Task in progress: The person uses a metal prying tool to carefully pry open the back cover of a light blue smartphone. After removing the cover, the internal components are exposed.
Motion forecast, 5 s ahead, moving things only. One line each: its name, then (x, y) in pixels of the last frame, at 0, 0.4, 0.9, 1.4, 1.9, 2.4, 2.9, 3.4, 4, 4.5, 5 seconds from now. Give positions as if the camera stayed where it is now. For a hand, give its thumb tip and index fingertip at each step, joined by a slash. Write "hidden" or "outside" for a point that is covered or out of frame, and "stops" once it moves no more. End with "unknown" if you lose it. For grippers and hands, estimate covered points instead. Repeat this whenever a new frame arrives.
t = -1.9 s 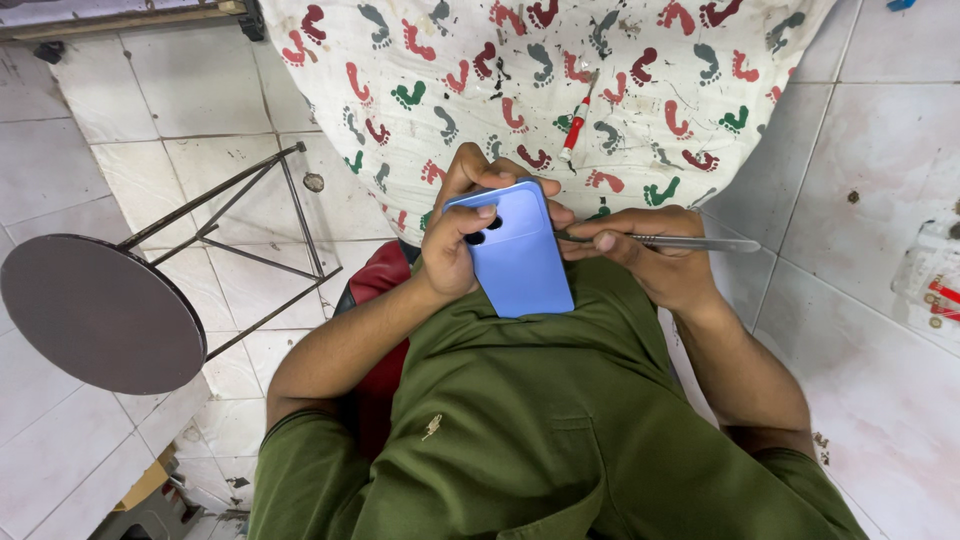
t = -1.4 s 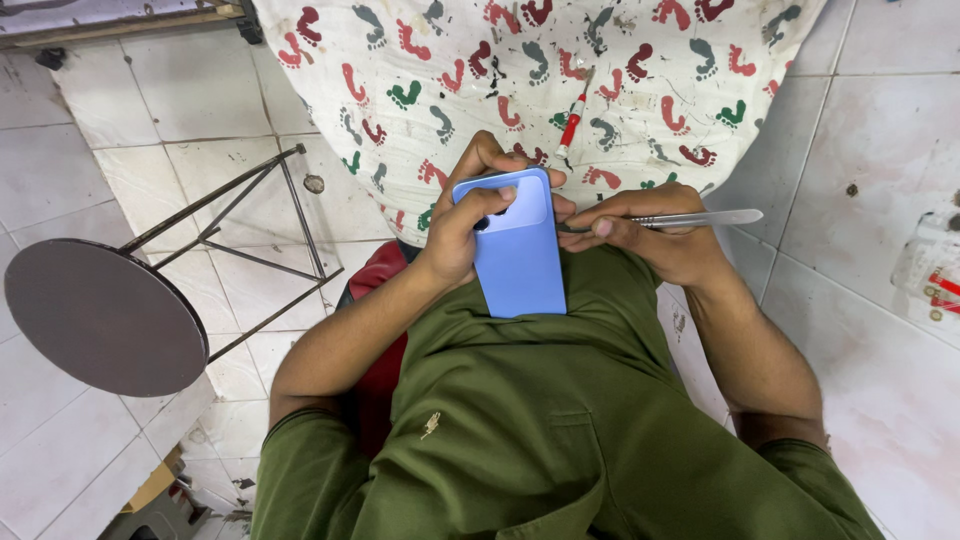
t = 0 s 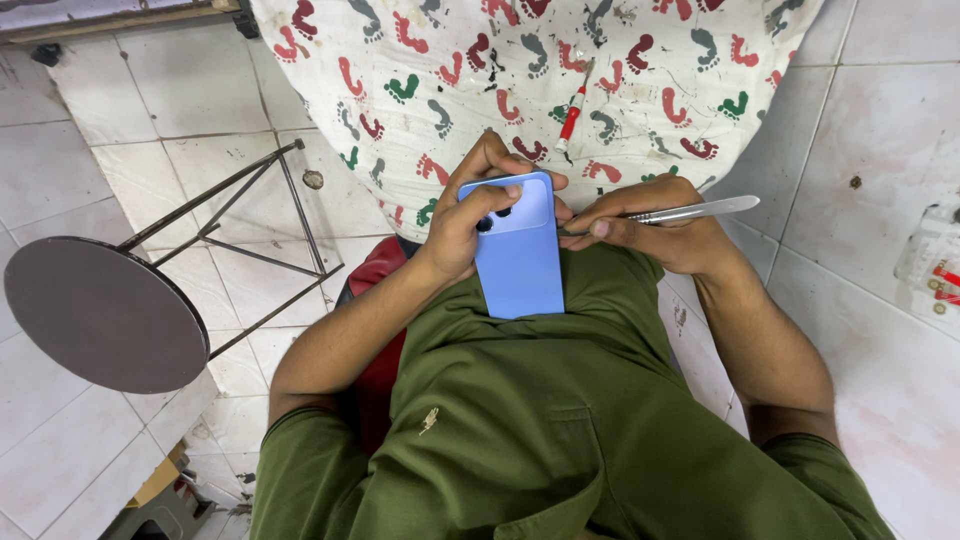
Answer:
metal prying tool: (665, 214) (662, 214) (660, 221) (659, 228) (658, 233) (657, 235) (655, 238) (661, 239) (658, 226) (658, 250) (662, 256)
left hand: (506, 193)/(519, 174) (508, 191)/(518, 174) (509, 190)/(519, 174) (514, 191)/(522, 175) (516, 191)/(524, 174) (518, 190)/(528, 171) (520, 185)/(530, 167) (520, 176)/(527, 164) (490, 159)/(509, 140) (499, 176)/(514, 160) (517, 181)/(530, 171)
right hand: (599, 226)/(582, 224) (598, 225)/(582, 223) (595, 233)/(581, 233) (598, 238)/(581, 236) (599, 240)/(583, 239) (602, 242)/(584, 240) (600, 246)/(582, 244) (601, 246)/(583, 243) (583, 234)/(565, 227) (586, 251)/(579, 264) (587, 256)/(568, 258)

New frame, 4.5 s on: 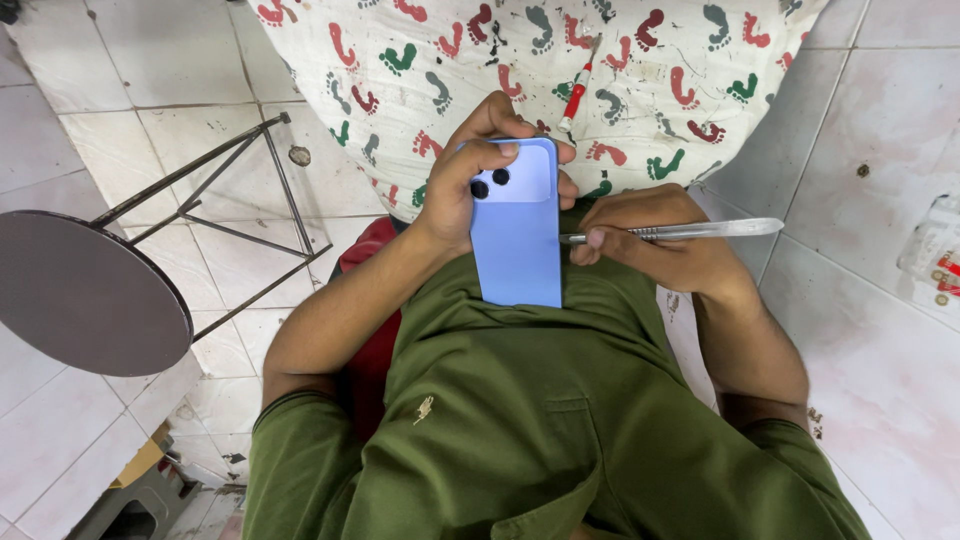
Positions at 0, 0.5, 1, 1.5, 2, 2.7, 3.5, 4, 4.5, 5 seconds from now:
metal prying tool: (669, 233) (669, 239) (668, 245) (665, 247) (662, 248) (660, 250) (662, 257) stops
left hand: (505, 152)/(520, 135) (523, 157)/(537, 147) (533, 157)/(551, 152) (532, 151)/(554, 149) (528, 151)/(548, 149) (514, 144)/(533, 140) (524, 150)/(542, 150) (518, 151)/(539, 148) stops
right hand: (593, 233)/(585, 246) (592, 238)/(572, 240) (593, 243)/(576, 246) (588, 243)/(574, 249) (588, 247)/(572, 253) (584, 245)/(577, 256) (586, 252)/(577, 257) (586, 256)/(577, 262) (579, 244)/(573, 254) (580, 257)/(575, 261)

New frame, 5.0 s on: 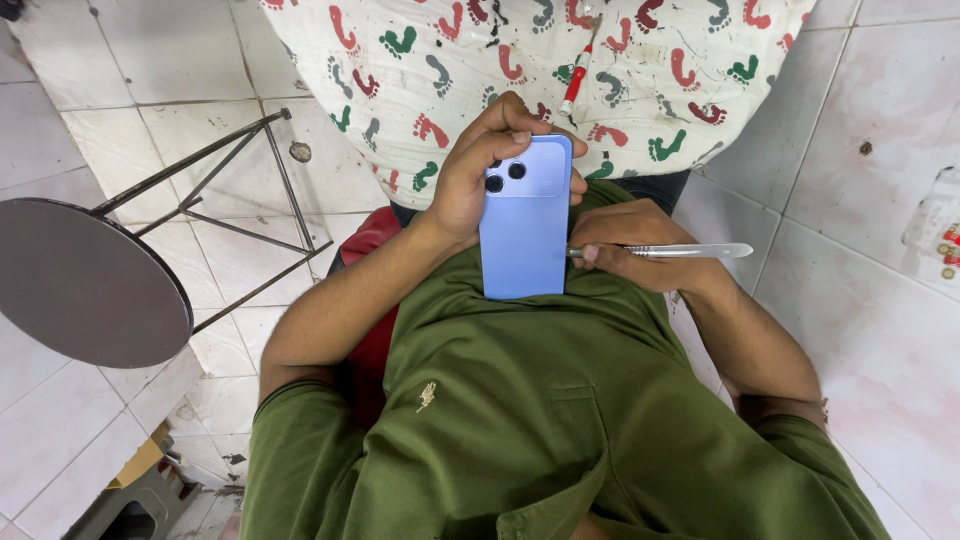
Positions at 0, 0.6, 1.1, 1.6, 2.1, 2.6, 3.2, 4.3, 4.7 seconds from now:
light blue smartphone: (525, 218) (521, 216) (516, 207) (484, 178) (441, 119) (427, 110) (434, 106) (444, 79) (438, 64)
metal prying tool: (658, 251) (659, 250) (659, 232) (628, 166) (557, 86) (483, 101) (475, 93) hidden hidden
left hand: (517, 137)/(535, 134) (510, 135)/(523, 138) (495, 121)/(512, 118) (441, 84)/(459, 80) (389, 32)/(414, 20) (399, 33)/(397, 18) (418, 50)/(409, 15) unknown
right hand: (581, 250)/(576, 254) (580, 256)/(573, 260) (584, 234)/(573, 247) (698, 150)/(660, 125) (642, 54)/(678, 7) (498, 117)/(489, 79) (454, 114)/(469, 92) (465, 82)/(481, 73) (458, 69)/(473, 62)

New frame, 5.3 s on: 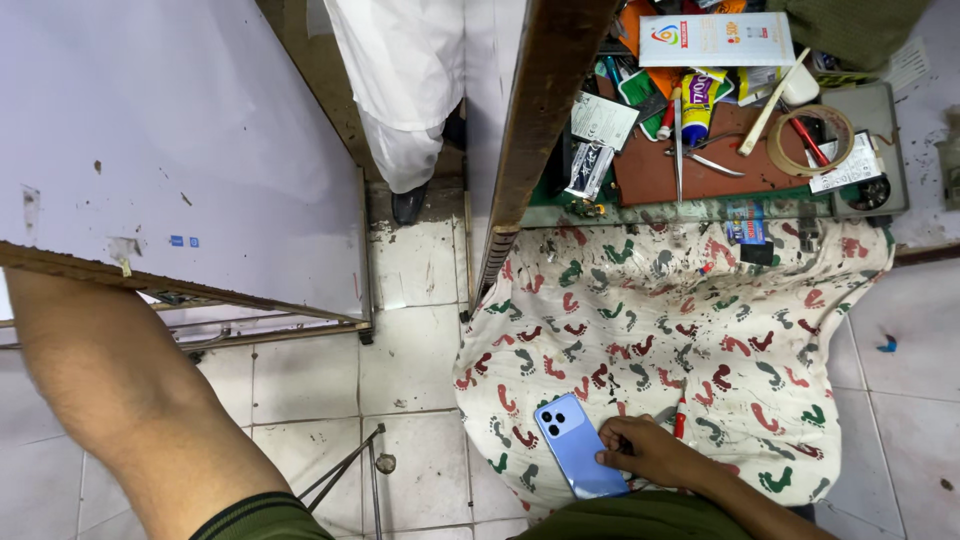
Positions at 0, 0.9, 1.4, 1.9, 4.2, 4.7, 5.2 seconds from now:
light blue smartphone: (579, 445) (574, 440) (584, 458) (589, 494) (645, 529) stops
black notebook: hidden hidden outside outside (706, 255) (759, 267) (787, 268)
left hand: (23, 113)/outside (27, 120)/outside outside outside (731, 275)/(675, 233) (740, 284)/(660, 241) (761, 293)/(785, 266)
right hand: (597, 458)/(616, 452) (591, 449)/(604, 445) (601, 462)/(608, 456) (607, 499)/(612, 492) unknown

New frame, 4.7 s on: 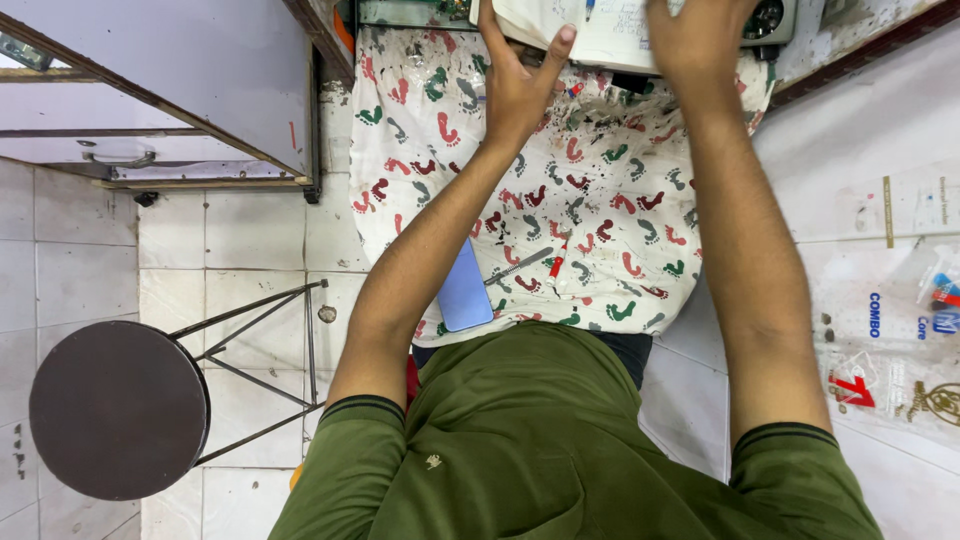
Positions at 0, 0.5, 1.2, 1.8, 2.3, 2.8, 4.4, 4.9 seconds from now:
light blue smartphone: (462, 285) (462, 285) (462, 285) (452, 281) (456, 279) (461, 270) (472, 267) (474, 263)
metal prying tool: (519, 266) (519, 266) (519, 266) (519, 266) (503, 274) (506, 275) (552, 263) (560, 253)
black notebook: (593, 27) (623, 29) outside stops
left hand: (560, 36)/outside (587, 52)/outside (535, 197)/(546, 157) (451, 271)/(414, 236) (484, 286)/(423, 229) (478, 278)/(441, 226) (458, 245)/(495, 244) (453, 245)/(502, 241)

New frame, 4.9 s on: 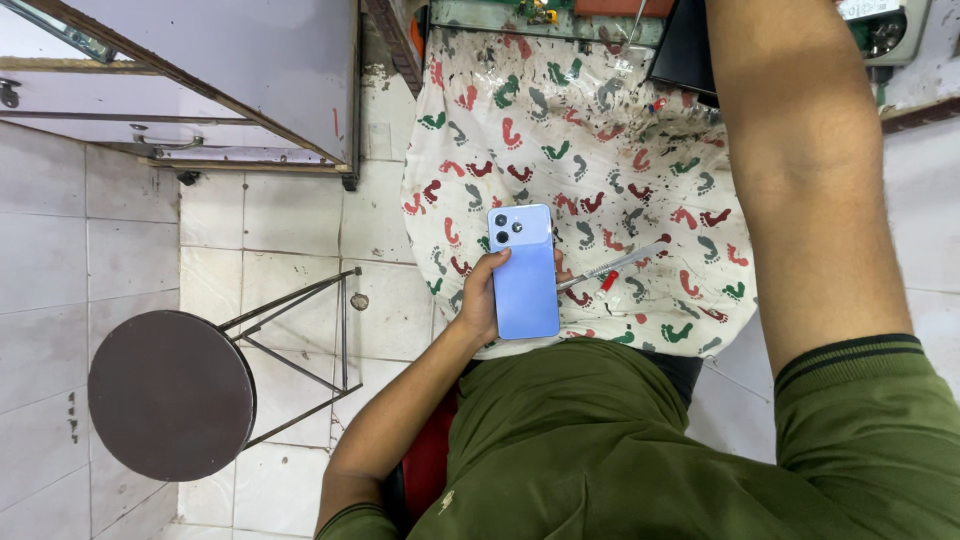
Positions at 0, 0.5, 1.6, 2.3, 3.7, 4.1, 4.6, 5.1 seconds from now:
light blue smartphone: (523, 272) (541, 279) (559, 287) (540, 278) (586, 363) (590, 354) (594, 378) (587, 368)
metal prying tool: (614, 266) (644, 267) (700, 276) (687, 269) (641, 289) stops
orange plastic sheet: hidden (709, 164) (650, 232) (600, 237) (692, 369) (699, 342) (690, 384) (705, 387)
left hand: (504, 251)/(554, 249) (514, 263)/(561, 244) (572, 293)/(571, 269) (552, 278)/(546, 255) (574, 329)/(615, 342) (580, 324)/(620, 337) (587, 350)/(622, 351) (580, 341)/(615, 346)

